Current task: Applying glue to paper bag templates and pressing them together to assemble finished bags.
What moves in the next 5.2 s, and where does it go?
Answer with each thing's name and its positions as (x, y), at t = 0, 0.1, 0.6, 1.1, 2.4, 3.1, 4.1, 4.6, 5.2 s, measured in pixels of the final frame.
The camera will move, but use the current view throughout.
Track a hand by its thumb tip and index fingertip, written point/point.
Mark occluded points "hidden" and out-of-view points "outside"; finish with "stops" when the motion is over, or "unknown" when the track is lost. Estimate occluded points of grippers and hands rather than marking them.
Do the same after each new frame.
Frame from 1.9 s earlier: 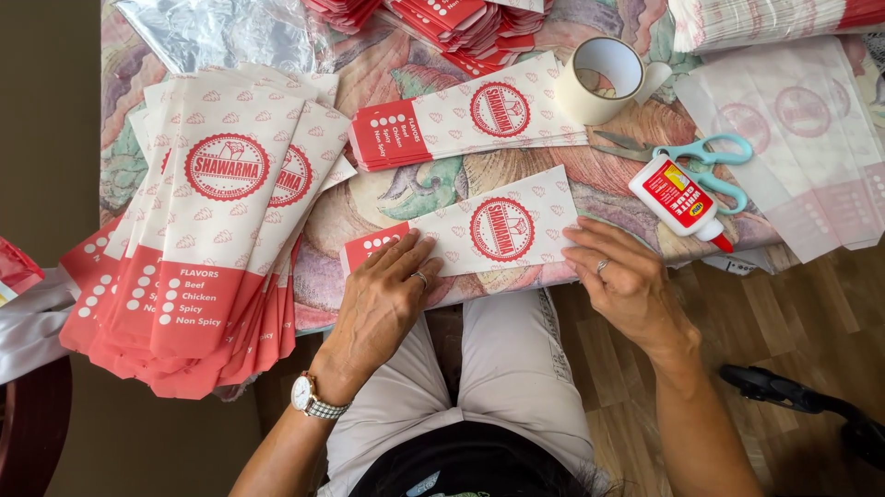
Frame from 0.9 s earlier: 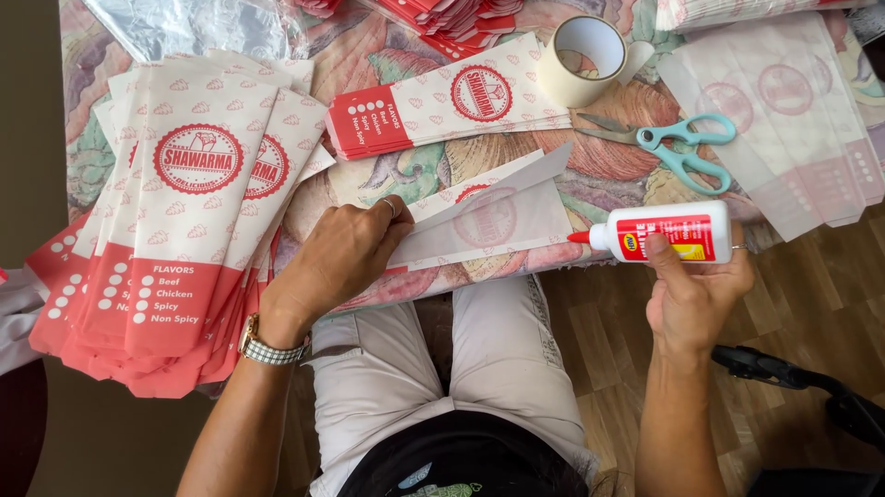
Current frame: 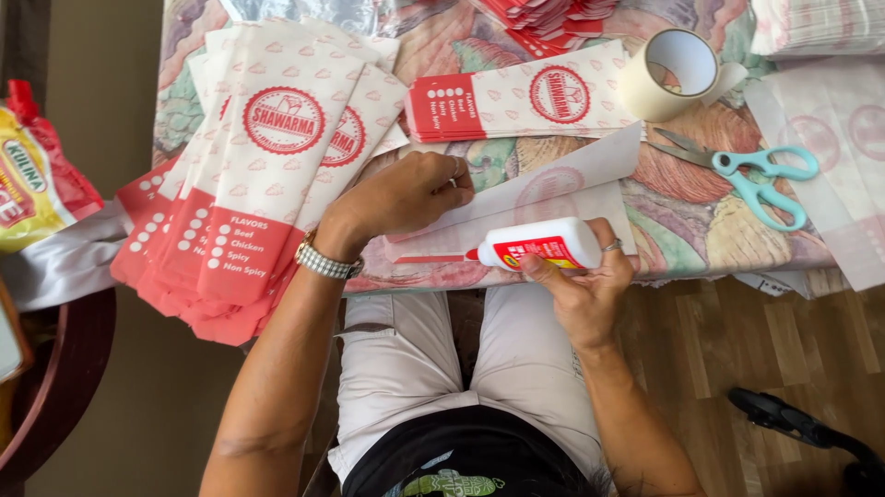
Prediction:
white glue bottle with red nozzle: (536, 247) (508, 248) (593, 238) (671, 274) (760, 234) (760, 207) (749, 195) (808, 256) (740, 246)
red and white shawarma paper bag: (512, 207) (512, 202) (514, 209) (511, 218) (510, 219) (519, 95) (529, 94) stops
red and white shawarma paper bag: (271, 163) (271, 163) (271, 163) (271, 163) (271, 163) (267, 155) (522, 222) (521, 224) (523, 214)
left hand: (462, 194)/(455, 198) (462, 194)/(455, 199) (462, 206)/(457, 210) (479, 279)/(488, 249) (500, 288)/(507, 223) (248, 179)/(239, 170) (482, 255)/(484, 227) (470, 225)/(473, 217) (466, 219)/(466, 208)
right hand: (526, 257)/(565, 227) (496, 258)/(531, 226) (605, 255)/(633, 227) (710, 277)/(689, 234) (748, 228)/(786, 202) (588, 132)/(572, 112) (754, 224)/(775, 177) (792, 263)/(864, 246) (724, 251)/(781, 244)

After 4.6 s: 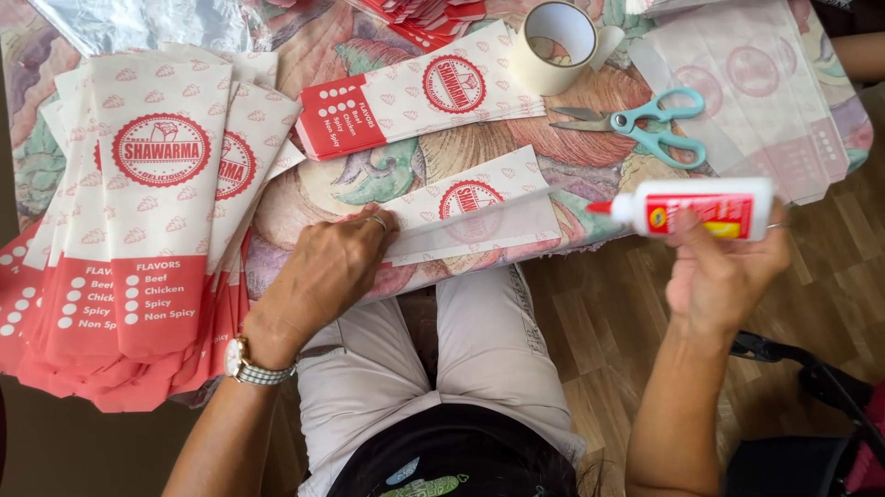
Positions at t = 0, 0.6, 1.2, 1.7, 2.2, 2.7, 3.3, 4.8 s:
white glue bottle with red nozzle: (694, 210) (637, 210) (501, 234) (374, 261) (463, 301) (551, 274) (654, 216) (637, 157)
red and white shawarma paper bag: (437, 226) (437, 216) (424, 215) (422, 203) (437, 218) (438, 219) (418, 215) (419, 118)
left hand: (382, 239)/(384, 230) (377, 234)/(374, 222) (376, 213)/(370, 213) (370, 210)/(370, 214) (420, 294)/(430, 250) (417, 289)/(431, 244) (403, 318)/(356, 231) (270, 198)/(272, 191)
right hand: (686, 217)/(741, 191) (629, 217)/(675, 200) (491, 245)/(532, 218) (371, 277)/(397, 240) (470, 297)/(462, 237) (561, 269)/(555, 220) (665, 209)/(683, 185) (494, 122)/(482, 124)

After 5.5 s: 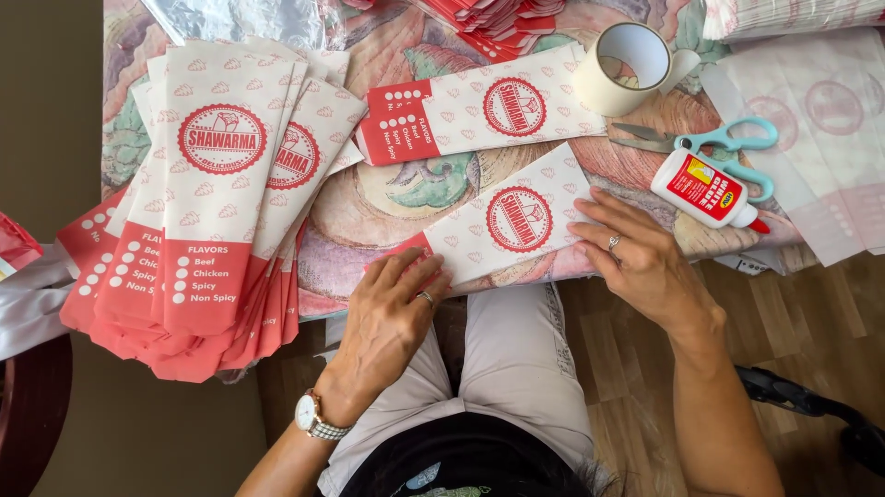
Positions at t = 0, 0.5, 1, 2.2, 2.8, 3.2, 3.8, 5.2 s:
red and white shawarma paper bag: (484, 233) (476, 233) (475, 233) (474, 232) (479, 230) (473, 231) (471, 234) (465, 242)
left hand: (449, 282)/(446, 280) (424, 271)/(426, 272) (418, 274)/(428, 273) (427, 269)/(433, 267) (435, 284)/(448, 262) (458, 273)/(448, 269) (445, 267)/(453, 215) (352, 277)/(331, 241)
right hand: (584, 239)/(572, 228) (578, 257)/(573, 261) (579, 258)/(577, 260) (576, 255)/(575, 255) (650, 219)/(652, 198) (501, 265)/(498, 258) (469, 241)/(468, 205) (499, 271)/(521, 190)

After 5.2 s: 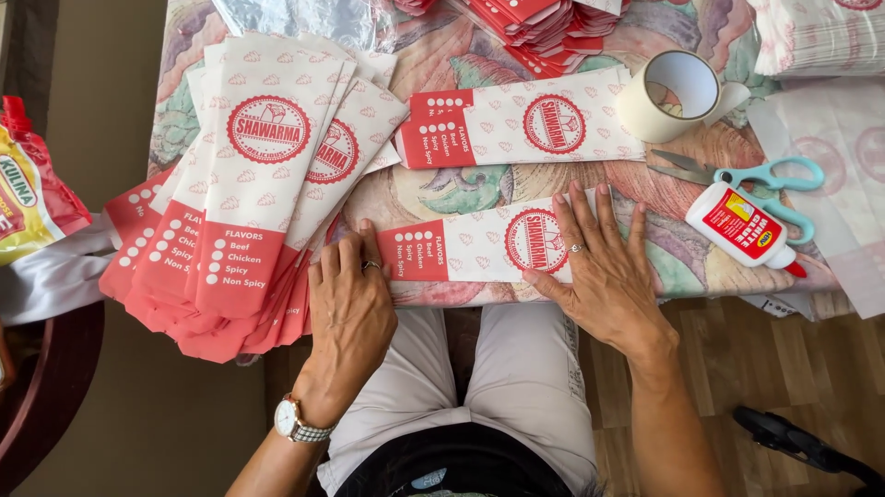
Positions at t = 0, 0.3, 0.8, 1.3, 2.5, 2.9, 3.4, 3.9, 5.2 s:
white glue bottle with red nozzle: (743, 226) (743, 226) (738, 215) (833, 273) (589, 273) (479, 271) (581, 269) (503, 331) (756, 226)
red and white shawarma paper bag: (498, 244) (497, 242) (509, 239) (517, 242) (508, 228) (511, 225) (503, 244) (514, 248) (505, 279)
left hand: (386, 266)/(370, 229) (455, 282)/(453, 256) (444, 265)/(447, 255) (446, 238)/(440, 234) (439, 222)/(434, 226) (439, 222)/(435, 222) (438, 262)/(442, 238) (458, 312)/(468, 284) (454, 311)/(454, 302)
right hand: (530, 277)/(560, 199) (537, 271)/(567, 196) (740, 253)/(772, 182) (780, 287)/(835, 255) (574, 282)/(618, 270) (474, 281)/(511, 256) (597, 283)/(630, 250) (509, 336)/(507, 272) (734, 234)/(778, 213)

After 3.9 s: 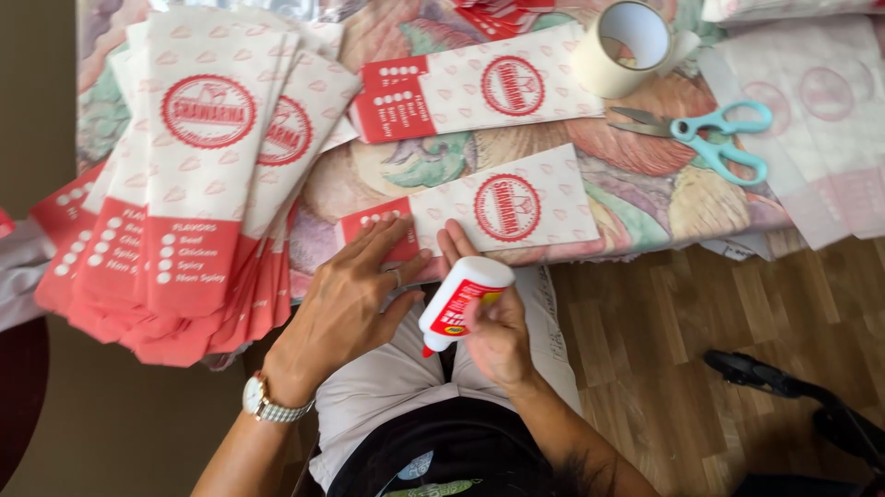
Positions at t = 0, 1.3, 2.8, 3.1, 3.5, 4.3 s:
white glue bottle with red nozzle: (462, 301) (700, 169) stops
red and white shawarma paper bag: (469, 217) (462, 249) (466, 100) stops
red and white shawarma paper bag: (201, 162) (201, 162) (464, 203) stops
left hand: (420, 289)/(427, 259) (414, 289)/(412, 279) (420, 245)/(424, 238) (420, 245)/(426, 236) (416, 240)/(423, 231) (417, 250)/(419, 251)
right hand: (471, 306)/(464, 243) (682, 180)/(719, 155) (570, 221)/(562, 221) stops

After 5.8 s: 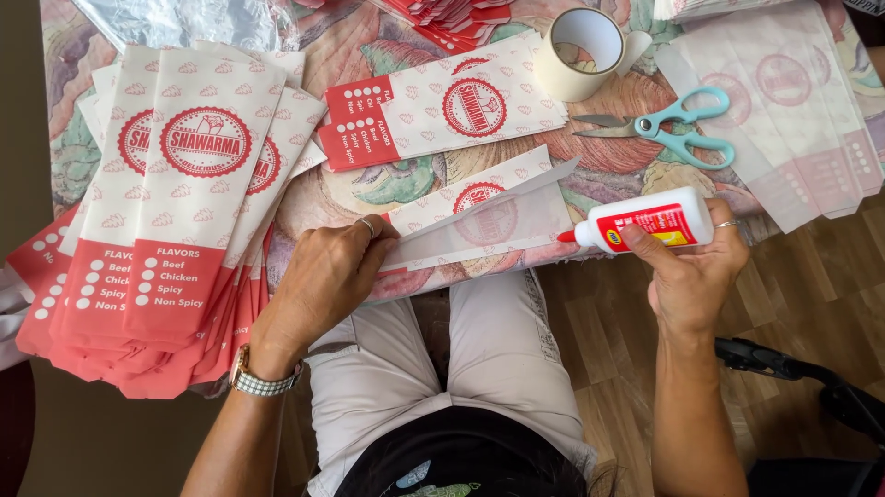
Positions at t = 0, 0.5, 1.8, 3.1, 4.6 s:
white glue bottle with red nozzle: (644, 224) (506, 245) (496, 290) (579, 280) (657, 168)
red and white shawarma paper bag: (451, 225) (446, 218) (448, 226) (438, 231) (433, 100)
red and white shawarma paper bag: (195, 191) (195, 191) (195, 191) (195, 191) (437, 223)
left hand: (383, 245)/(381, 240) (374, 232)/(377, 233) (407, 295)/(416, 281) (431, 298)/(425, 256) (396, 257)/(398, 247)
right hand: (634, 232)/(681, 212) (492, 259)/(531, 232) (519, 279)/(506, 233) (589, 270)/(578, 226) (538, 236)/(525, 237)

